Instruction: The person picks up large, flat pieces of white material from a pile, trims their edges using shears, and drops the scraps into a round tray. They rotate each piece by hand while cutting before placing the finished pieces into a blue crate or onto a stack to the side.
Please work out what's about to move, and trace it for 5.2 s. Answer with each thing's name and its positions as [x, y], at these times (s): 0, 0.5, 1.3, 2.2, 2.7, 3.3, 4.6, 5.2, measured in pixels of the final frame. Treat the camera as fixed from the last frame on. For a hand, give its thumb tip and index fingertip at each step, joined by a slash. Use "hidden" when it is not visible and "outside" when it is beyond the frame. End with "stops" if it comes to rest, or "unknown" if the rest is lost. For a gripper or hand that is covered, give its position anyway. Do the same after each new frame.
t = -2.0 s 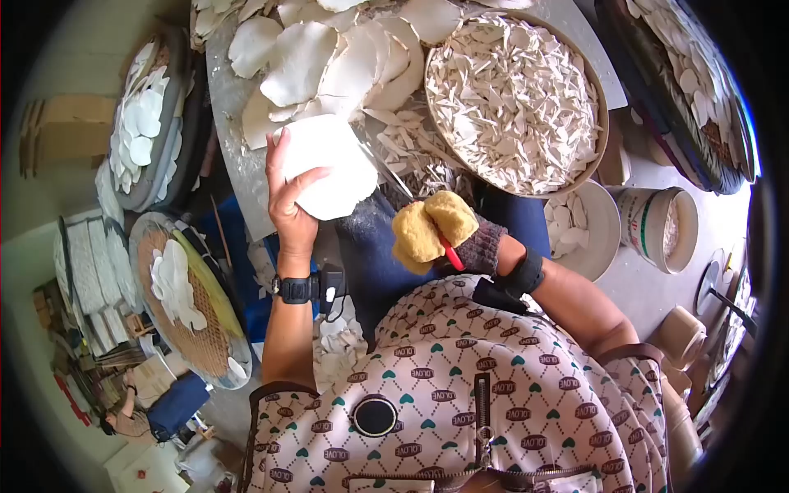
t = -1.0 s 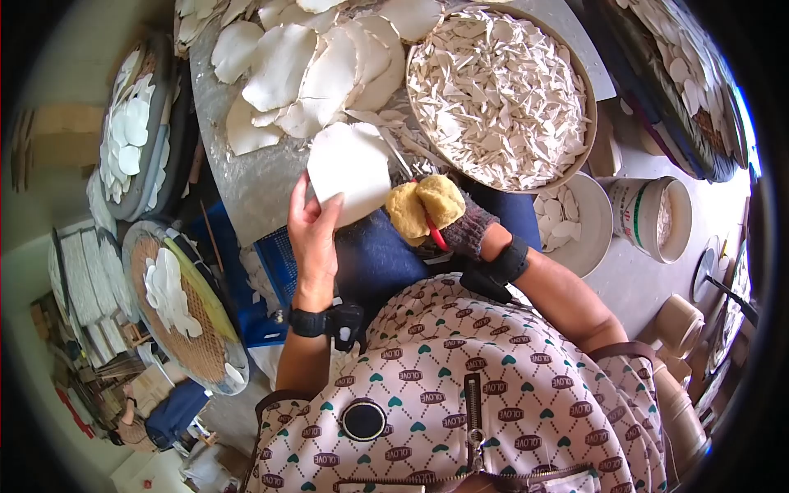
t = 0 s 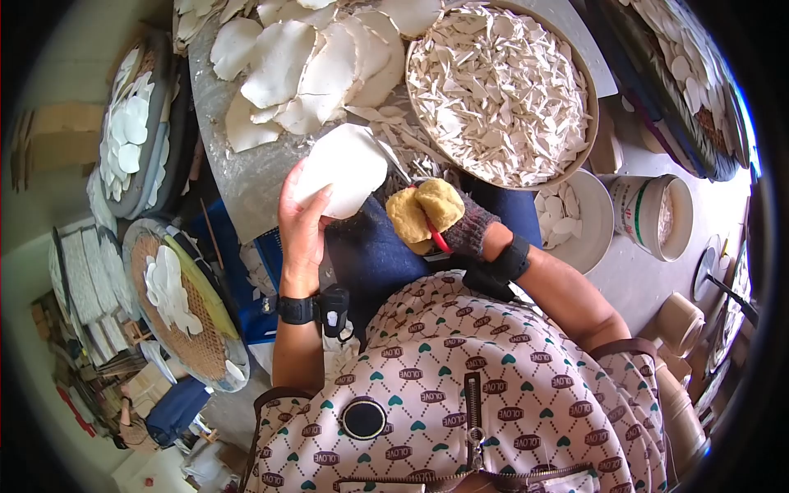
shears with padded yellow handles: [415, 195] [417, 197] [419, 213] [410, 201] [421, 200] [412, 202] [490, 199] [460, 213]
rounded flat white slice: [343, 170] [350, 179] [320, 159] [336, 183] [337, 168] [352, 190] [380, 160] [162, 128]
left hand: [330, 189]/[309, 159] [335, 195]/[321, 163] [293, 183]/[270, 167] [298, 184]/[289, 163] [291, 195]/[293, 179] [315, 202]/[293, 171] [428, 130]/[425, 104] [143, 156]/[142, 145]
right hand: [409, 226]/[398, 214] [408, 224]/[399, 213] [414, 233]/[408, 227] [417, 218]/[396, 221] [423, 221]/[411, 213] [423, 210]/[405, 207] [482, 226]/[471, 218] [460, 247]/[456, 236]

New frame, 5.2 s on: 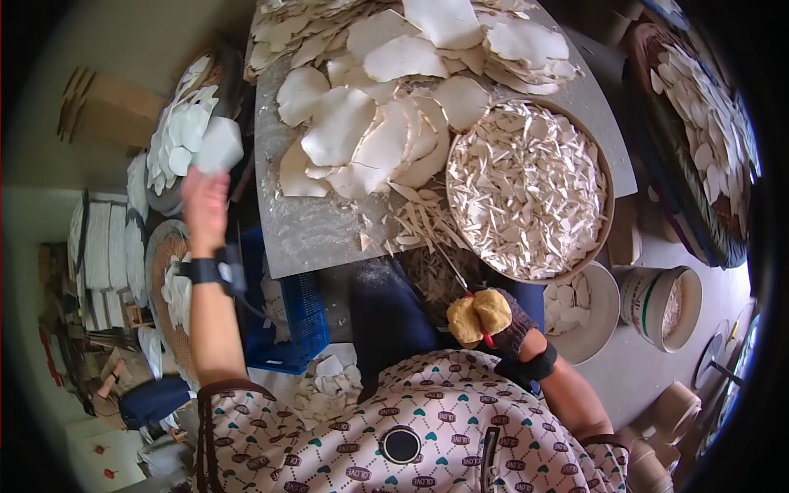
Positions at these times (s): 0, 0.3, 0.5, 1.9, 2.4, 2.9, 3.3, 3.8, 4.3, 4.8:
shears with padded yellow handles: [471, 296] [449, 289] [458, 291] [497, 299] [499, 301] [488, 290] [479, 286] [472, 301] [471, 301] [479, 299]
rounded flat white slice: [218, 145] [194, 130] stops
large flat white slice: [338, 126] [338, 126] [338, 126] [409, 228] [425, 256] [399, 211] [406, 224] [409, 224] [414, 219] [386, 186]
left hand: [204, 176]/[204, 164] [274, 142]/[270, 127] [361, 160]/[327, 113] [376, 264]/[376, 229] [396, 275]/[403, 271] [365, 235]/[361, 206] [375, 245]/[371, 206] [384, 235]/[375, 190] [389, 226]/[383, 179] [355, 200]/[356, 183]
right hand: [464, 325]/[464, 315] [445, 323]/[444, 313] [455, 313]/[453, 311] [482, 339]/[482, 315] [485, 338]/[484, 310] [472, 318]/[472, 301] [474, 322]/[465, 301] [489, 330]/[472, 309] [481, 320]/[467, 312] [480, 311]/[472, 307]

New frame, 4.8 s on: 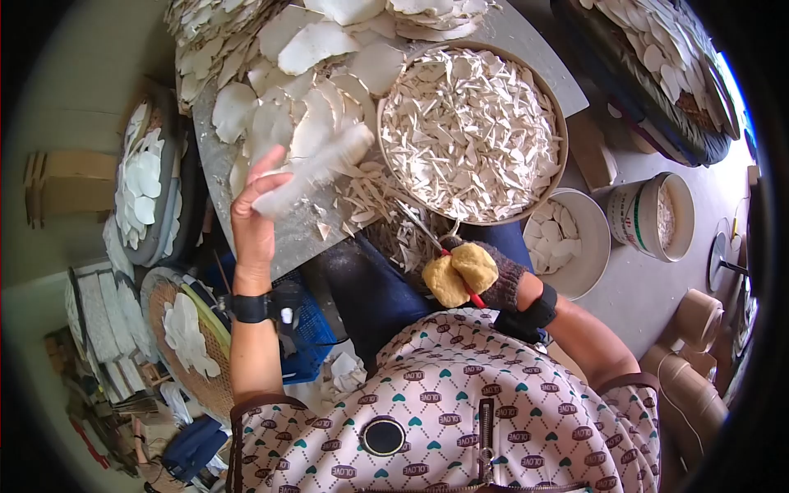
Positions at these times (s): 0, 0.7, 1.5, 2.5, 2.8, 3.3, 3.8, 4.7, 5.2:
shears with padded yellow handles: [446, 254] [406, 237] [390, 236] [403, 221] [416, 225] [413, 232] [416, 237] [417, 231] [417, 231]
large flat white slice: [314, 169] [327, 192] [319, 199] [311, 203] [333, 214] [332, 209] [335, 207] [351, 220] [354, 225]
left hand: [287, 191]/[282, 175] [312, 214]/[317, 209] [302, 219]/[305, 217] [290, 223]/[282, 201] [313, 231]/[298, 209] [325, 223]/[297, 197] [328, 222]/[304, 194] [344, 233]/[321, 199] [338, 241]/[322, 199]
right hand: [452, 266]/[442, 264] [417, 266]/[401, 258] [402, 265]/[385, 252] [399, 259]/[387, 242] [405, 255]/[394, 244] [411, 277]/[401, 257] [413, 275]/[401, 255] [409, 259]/[402, 249] [412, 260]/[406, 250]

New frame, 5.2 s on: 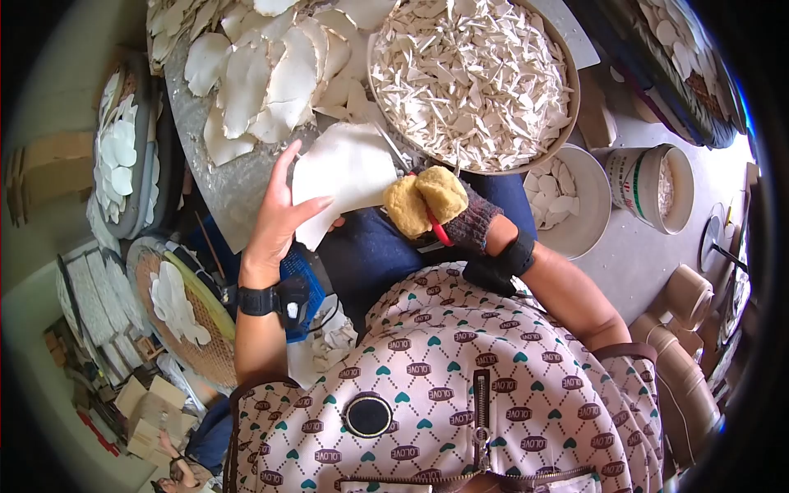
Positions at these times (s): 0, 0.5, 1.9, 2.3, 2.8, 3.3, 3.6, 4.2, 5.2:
shears with padded yellow handles: [414, 179] [394, 183] [395, 173] [393, 172] [395, 170] [402, 192] [400, 179] [403, 217] [412, 198]
large flat white slice: [341, 173] [315, 164] [318, 154] [320, 157] [323, 159] [312, 160] [333, 190] [314, 204] [328, 192]
left hand: [323, 192]/[303, 145] [320, 182]/[303, 168] [318, 167]/[296, 146] [321, 172]/[300, 145] [322, 174]/[308, 147] [276, 181]/[264, 154] [290, 210]/[294, 182] [260, 221]/[277, 209] [278, 208]/[258, 160]
right hand: [409, 212]/[401, 201] [392, 226]/[380, 204] [393, 220]/[379, 198] [392, 218]/[382, 197] [391, 215]/[384, 195] [407, 230]/[401, 210] [392, 209]/[385, 201] [416, 243]/[407, 229] [413, 236]/[404, 222]

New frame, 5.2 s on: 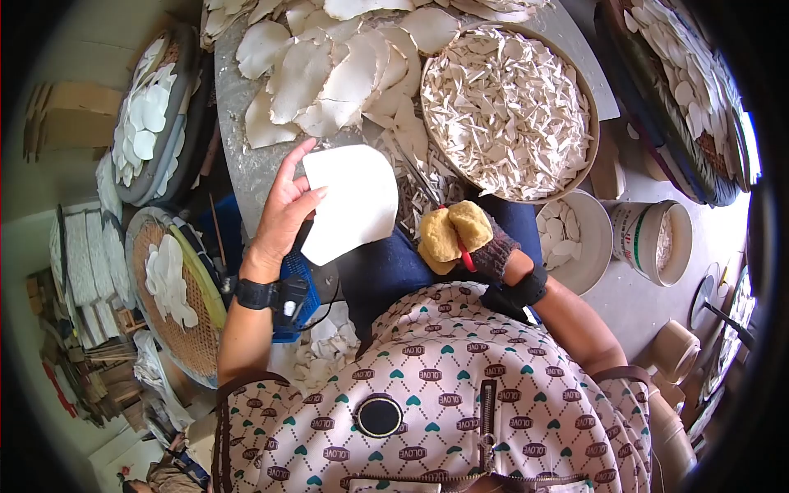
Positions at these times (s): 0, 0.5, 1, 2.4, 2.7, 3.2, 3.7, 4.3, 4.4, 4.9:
shears with padded yellow handles: [444, 210] [418, 203] [424, 203] [434, 243] [430, 243] [430, 233] [420, 235] [385, 245] [378, 247] [360, 262]
large flat white slice: [351, 198] [303, 173] [356, 197] [150, 109] stops
narrow white offcut strip: hidden hidden hidden [384, 99] [379, 119] [329, 153] [305, 165] [293, 306] [293, 328] hidden
left hand: [322, 193]/[310, 145] [270, 161]/[257, 120] [335, 180]/[325, 140] [412, 156]/[395, 120] [372, 145]/[374, 147] [325, 173]/[325, 162] [301, 189]/[298, 177] [295, 321]/[300, 311] [298, 342]/[301, 332] [299, 333]/[304, 323]
right hand: [439, 244]/[433, 230] [412, 232]/[403, 222] [428, 227]/[410, 225] [423, 259]/[409, 249] [428, 272]/[419, 257] [426, 254]/[415, 242] [418, 259]/[406, 246] [392, 251]/[380, 253] [387, 256]/[375, 257] [373, 276]/[364, 273]

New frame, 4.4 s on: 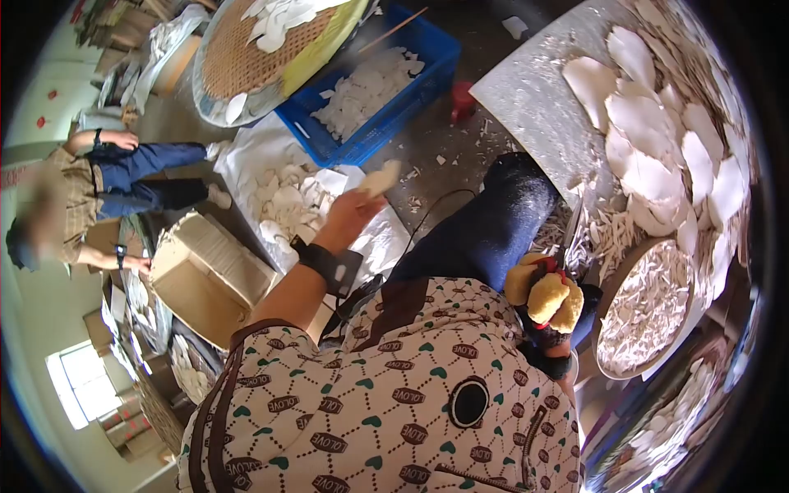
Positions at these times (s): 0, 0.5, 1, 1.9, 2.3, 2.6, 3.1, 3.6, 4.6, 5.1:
shears with padded yellow handles: [556, 265] [533, 250] [534, 263] [560, 368] [555, 350] [565, 335] [584, 353] [582, 331] [578, 308] [596, 291]
small white scrap: hidden hidden hidden hidden hidden hidden hidden hidden [610, 206] [626, 225]
left hand: [362, 192]/[371, 187] [388, 196]/[394, 190] [437, 207]/[443, 191] [558, 221]/[563, 215] [601, 191]/[595, 183] [600, 203]/[601, 197] [616, 233]/[628, 230] [625, 225]/[628, 221] [608, 206]/[613, 200] [617, 228]/[620, 213]
right hand: [551, 276]/[545, 265] [525, 269]/[521, 256] [531, 279]/[524, 264] [540, 376]/[551, 366] [538, 362]/[550, 351] [551, 349]/[565, 333] [579, 360]/[580, 351] [572, 338]/[575, 326] [558, 324]/[572, 306] [591, 306]/[584, 293]

